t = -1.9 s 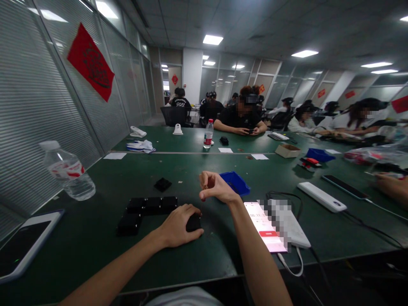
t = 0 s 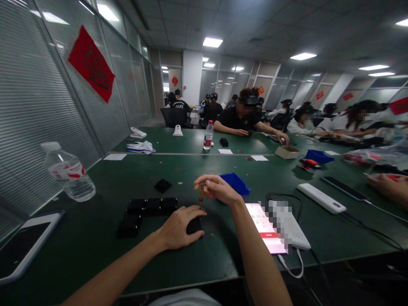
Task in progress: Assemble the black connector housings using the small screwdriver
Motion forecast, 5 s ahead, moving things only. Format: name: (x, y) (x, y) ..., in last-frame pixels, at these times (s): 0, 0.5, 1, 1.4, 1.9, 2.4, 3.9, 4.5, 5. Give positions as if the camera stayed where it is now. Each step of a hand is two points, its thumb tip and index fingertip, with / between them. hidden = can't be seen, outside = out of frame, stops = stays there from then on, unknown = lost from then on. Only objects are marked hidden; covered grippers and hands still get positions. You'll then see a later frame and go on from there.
left hand: (200, 232)/(207, 215) (199, 232)/(198, 221) stops
right hand: (205, 183)/(195, 184) (202, 192)/(198, 189) (203, 198)/(205, 190) (203, 199)/(206, 190) (203, 199)/(206, 190) (202, 198)/(207, 189) (203, 195)/(209, 189) (208, 199)/(205, 195) (210, 198)/(203, 196)

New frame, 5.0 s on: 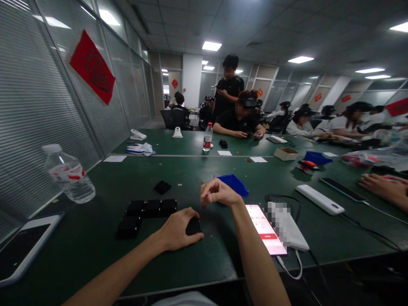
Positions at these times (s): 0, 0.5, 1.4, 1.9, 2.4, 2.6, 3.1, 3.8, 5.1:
right hand: (209, 199)/(202, 197) (207, 192)/(201, 193) (205, 192)/(199, 197) (208, 195)/(205, 195) (205, 187)/(204, 191) (209, 185)/(205, 192) (204, 186)/(200, 190) (203, 188)/(203, 193) (206, 195)/(202, 196)

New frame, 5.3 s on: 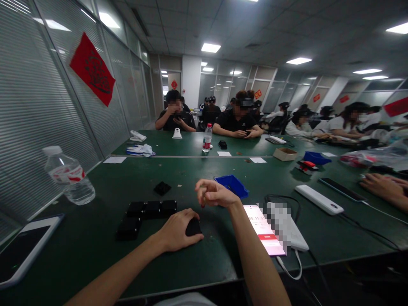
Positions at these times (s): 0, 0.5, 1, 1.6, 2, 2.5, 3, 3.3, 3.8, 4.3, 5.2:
right hand: (207, 195)/(197, 191) (203, 185)/(202, 191) (206, 192)/(199, 189) (203, 188)/(202, 190) (207, 193)/(204, 194) (206, 191)/(201, 193) (205, 193)/(203, 194) (205, 194)/(197, 197) (202, 189)/(201, 193) (206, 194)/(203, 201) (208, 188)/(203, 195)

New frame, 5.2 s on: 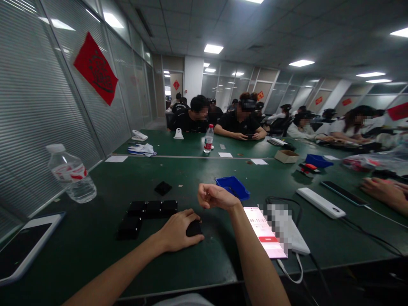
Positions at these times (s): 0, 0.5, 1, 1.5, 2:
right hand: (209, 188)/(205, 195) (209, 199)/(198, 193) (210, 192)/(204, 196) (207, 195)/(199, 198) (206, 190)/(198, 197)

